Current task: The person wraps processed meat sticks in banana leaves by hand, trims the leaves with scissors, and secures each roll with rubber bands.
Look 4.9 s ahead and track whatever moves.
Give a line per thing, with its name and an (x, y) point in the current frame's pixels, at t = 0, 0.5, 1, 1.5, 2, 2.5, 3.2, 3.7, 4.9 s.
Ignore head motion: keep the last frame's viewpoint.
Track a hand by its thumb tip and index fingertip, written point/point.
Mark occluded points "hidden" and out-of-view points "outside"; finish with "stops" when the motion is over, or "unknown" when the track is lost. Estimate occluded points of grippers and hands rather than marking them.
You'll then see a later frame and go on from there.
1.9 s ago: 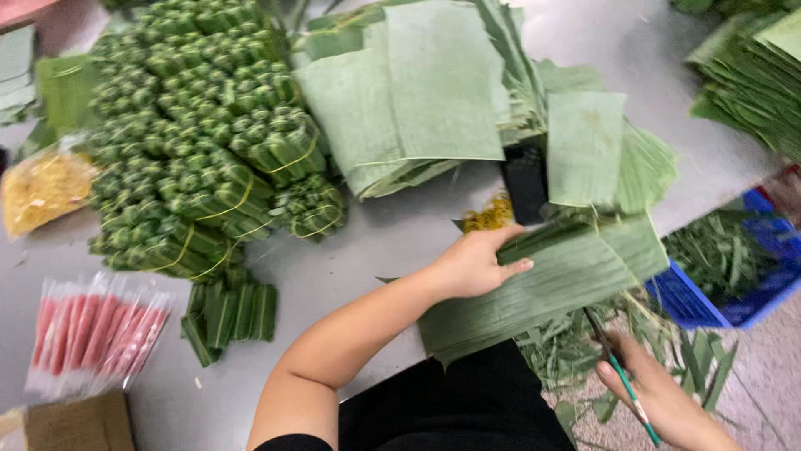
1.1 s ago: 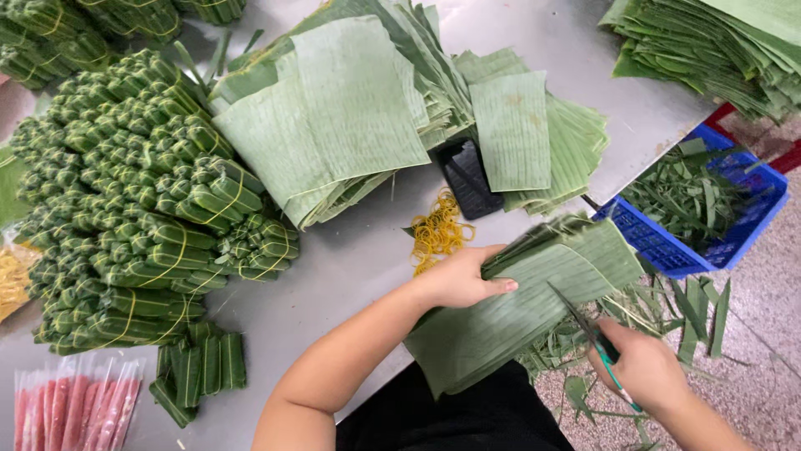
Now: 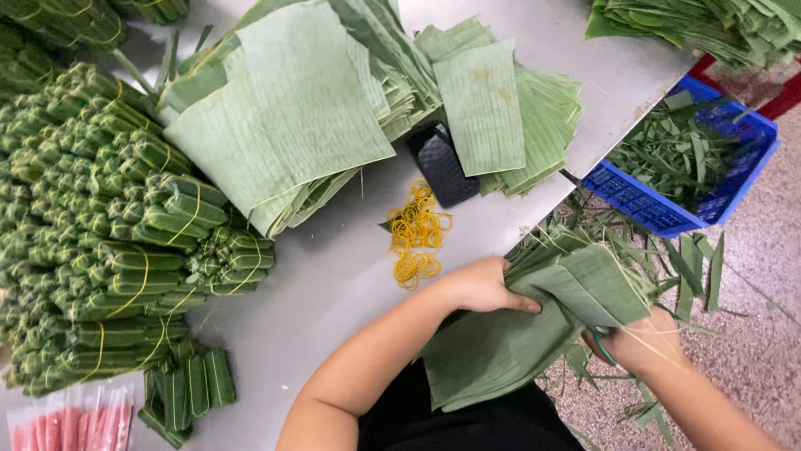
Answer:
teal-handled scissors: (597, 336) (617, 320) (637, 304) (656, 290) (524, 201) (522, 85) (522, 91) stops
stack of narrow banana leaves: (503, 341) (520, 351) (507, 359) (529, 366) (322, 395) (328, 306) (331, 315) (330, 304) (226, 368)
banana leaf wrapper: (313, 94) (313, 94) (313, 94) (313, 94) (313, 94) (313, 94) (313, 94) (313, 94) (299, 207)
left hand: (535, 312)/(530, 290) (554, 330)/(563, 305) (551, 336)/(538, 316) (569, 347)/(579, 314) (367, 361)/(378, 342) (392, 359)/(386, 356) (370, 404)/(331, 328) (363, 369)/(310, 329) (281, 272)/(283, 249)
right hand: (590, 330)/(585, 301) (585, 320)/(574, 293) (583, 341)/(580, 320) (657, 306)/(683, 304) (518, 210)/(535, 186) (532, 102)/(547, 84) (501, 148)/(497, 130) (383, 362)/(355, 349) (382, 266)/(375, 235)

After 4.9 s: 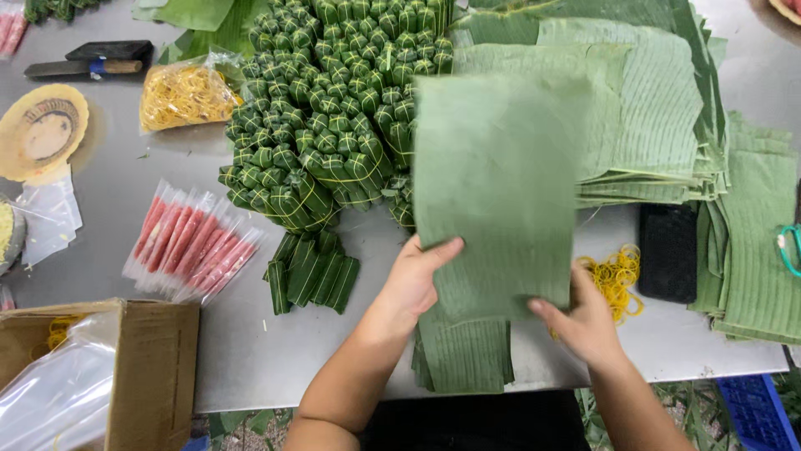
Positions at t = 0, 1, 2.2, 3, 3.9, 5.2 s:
banana leaf wrapper: (498, 194) (396, 188) (490, 260) (478, 295) (472, 310) (441, 291)
left hand: (455, 242)/(465, 223) (399, 211)/(408, 198) (475, 276)/(487, 269) (470, 318)/(487, 301) (465, 267)/(478, 260) (220, 310)/(211, 284)
right hand: (534, 298)/(543, 266) (571, 249)/(549, 269) (532, 265)/(510, 268) (504, 241)/(493, 219) (544, 256)/(535, 257) (450, 341)/(422, 325)

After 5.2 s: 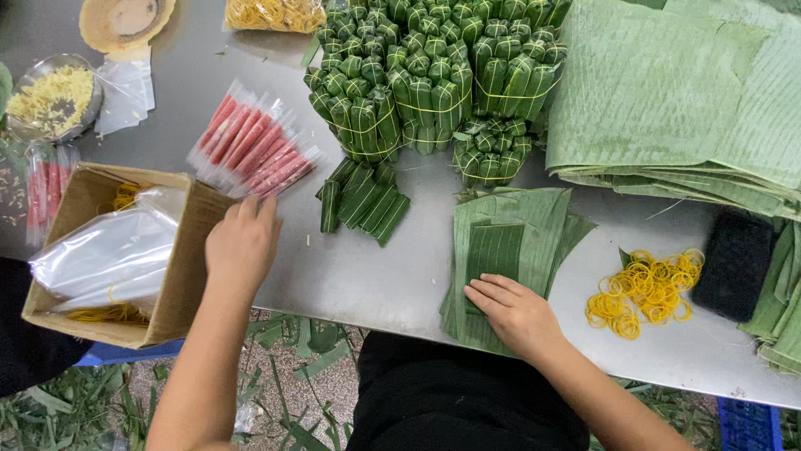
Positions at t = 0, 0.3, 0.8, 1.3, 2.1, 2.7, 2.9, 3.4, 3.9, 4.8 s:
banana leaf wrapper: (496, 257) (496, 257) (496, 257) (507, 260) (503, 263) (493, 285) (499, 288) (499, 277) (496, 261) (500, 238)
pink meat stick in plastic: (283, 183) (293, 174) (465, 266) (502, 283) hidden hidden hidden hidden hidden hidden
left hand: (277, 226)/(274, 199) (293, 185)/(280, 175) (450, 261)/(460, 253) (482, 277)/(471, 280) (499, 292)/(498, 277) (484, 339)/(486, 332) (492, 302)/(491, 291) (492, 304)/(490, 285) (488, 276)/(487, 258) (489, 249)/(488, 231)
right hand: (492, 309)/(469, 286) (490, 310)/(469, 289) (507, 286)/(489, 270) (524, 287)/(533, 287) (512, 295)/(513, 272) (502, 320)/(498, 297) (512, 305)/(506, 289) (501, 303)/(501, 280) (501, 292)/(502, 266) (514, 256)/(507, 234)

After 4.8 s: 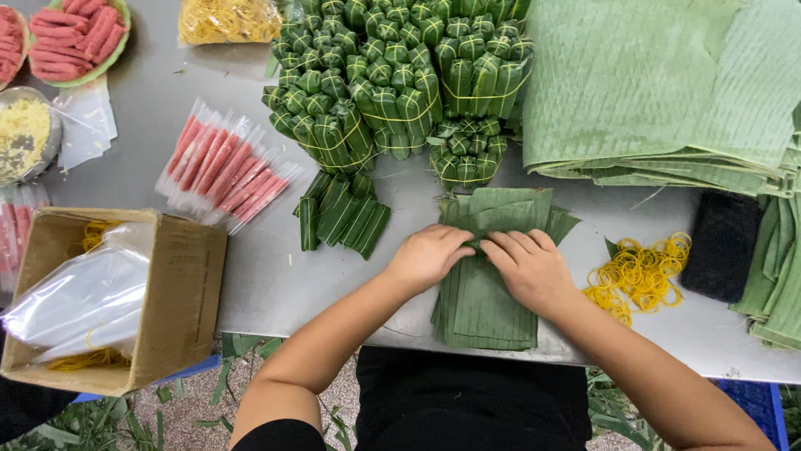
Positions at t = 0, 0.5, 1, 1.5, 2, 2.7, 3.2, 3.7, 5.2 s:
banana leaf wrapper: (479, 243) (484, 233) (498, 266) (494, 272) (518, 280) (515, 307) (520, 314) (524, 320) (511, 305)
left hand: (470, 254)/(468, 235) (485, 242)/(473, 207) (498, 293)/(497, 264) (512, 285)/(518, 269) (532, 294)/(532, 243) (521, 325)/(523, 261) (494, 312)/(530, 338) (505, 349)/(540, 288) (510, 352)/(514, 262)
right hand: (495, 262)/(485, 240) (498, 247)/(500, 216) (541, 270)/(535, 249) (643, 283)/(686, 237) (509, 316)/(519, 263) (516, 331)/(515, 284) (507, 331)/(509, 310) (542, 302)/(529, 286) (658, 279)/(665, 269)

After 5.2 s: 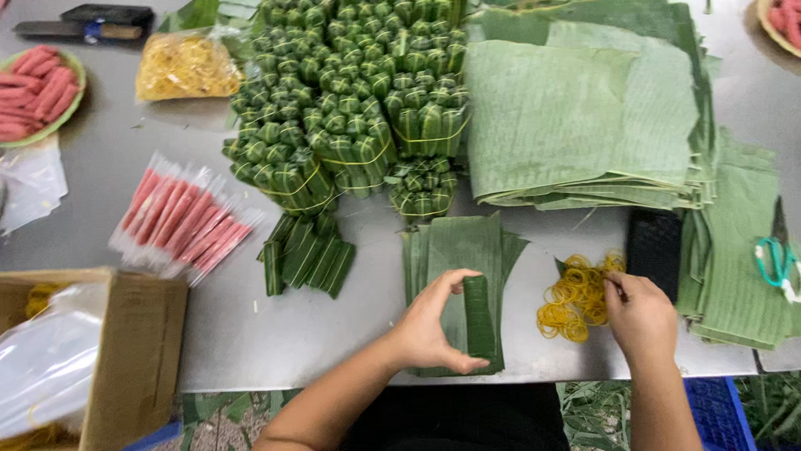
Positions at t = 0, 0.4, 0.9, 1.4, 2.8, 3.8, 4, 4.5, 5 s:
banana leaf wrapper: (477, 318) (480, 322) (465, 294) (457, 284) (453, 329) hidden hidden hidden (369, 273)
yellow rubber band: (609, 278) (627, 272) (484, 293) (452, 286) (453, 332) hidden hidden hidden (370, 273)
wide pale banana leaf sheet: (548, 115) (548, 115) (548, 115) (548, 115) (548, 115) (546, 111) (448, 218) (501, 261) (498, 253)
left hand: (480, 365)/(476, 276) (481, 368)/(479, 281) (459, 337)/(475, 265) (462, 329)/(454, 246) (437, 387)/(470, 287) (399, 290)/(385, 235) (416, 248)/(427, 230) (394, 253)/(408, 263) (456, 270)/(455, 253)
right hand: (609, 282)/(614, 272) (638, 266)/(637, 268) (486, 300)/(487, 298) (473, 345)/(478, 341) (488, 296)/(464, 292) (596, 224)/(589, 202) (454, 357)/(443, 312) (563, 242)/(571, 229) (540, 266)/(534, 257)

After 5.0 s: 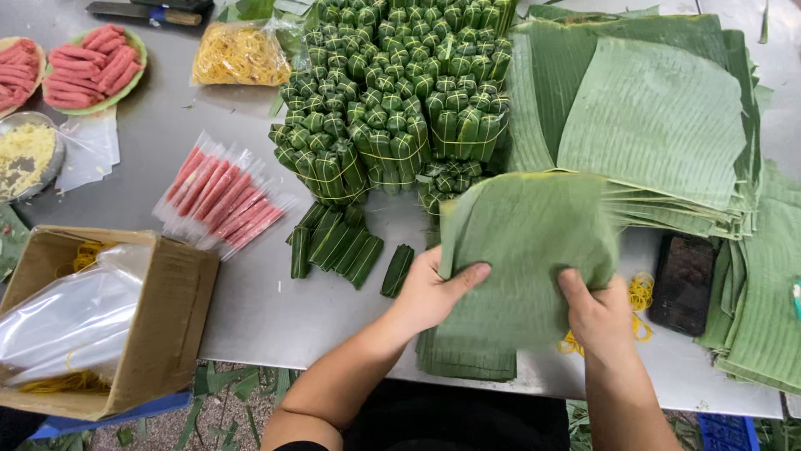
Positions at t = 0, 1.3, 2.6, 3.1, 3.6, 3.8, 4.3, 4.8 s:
wide pale banana leaf sheet: (526, 257) (420, 231) (490, 283) (489, 275) (487, 262) (477, 262) stops
pale banana leaf strip: (528, 106) (533, 79) hidden hidden hidden hidden hidden hidden
left hand: (482, 270)/(482, 253) (436, 226)/(457, 217) (460, 252)/(488, 263) (486, 349)/(479, 341) (475, 367)/(488, 330) (483, 368)/(483, 341) (265, 221)/(250, 208) (265, 226)/(249, 224)
right hand: (567, 275)/(561, 265) (552, 150)/(549, 146) (501, 302)/(499, 265) (500, 304)/(513, 308) (509, 299)/(492, 270) (475, 300)/(461, 273) (473, 303)/(456, 277) (469, 304)/(455, 275)

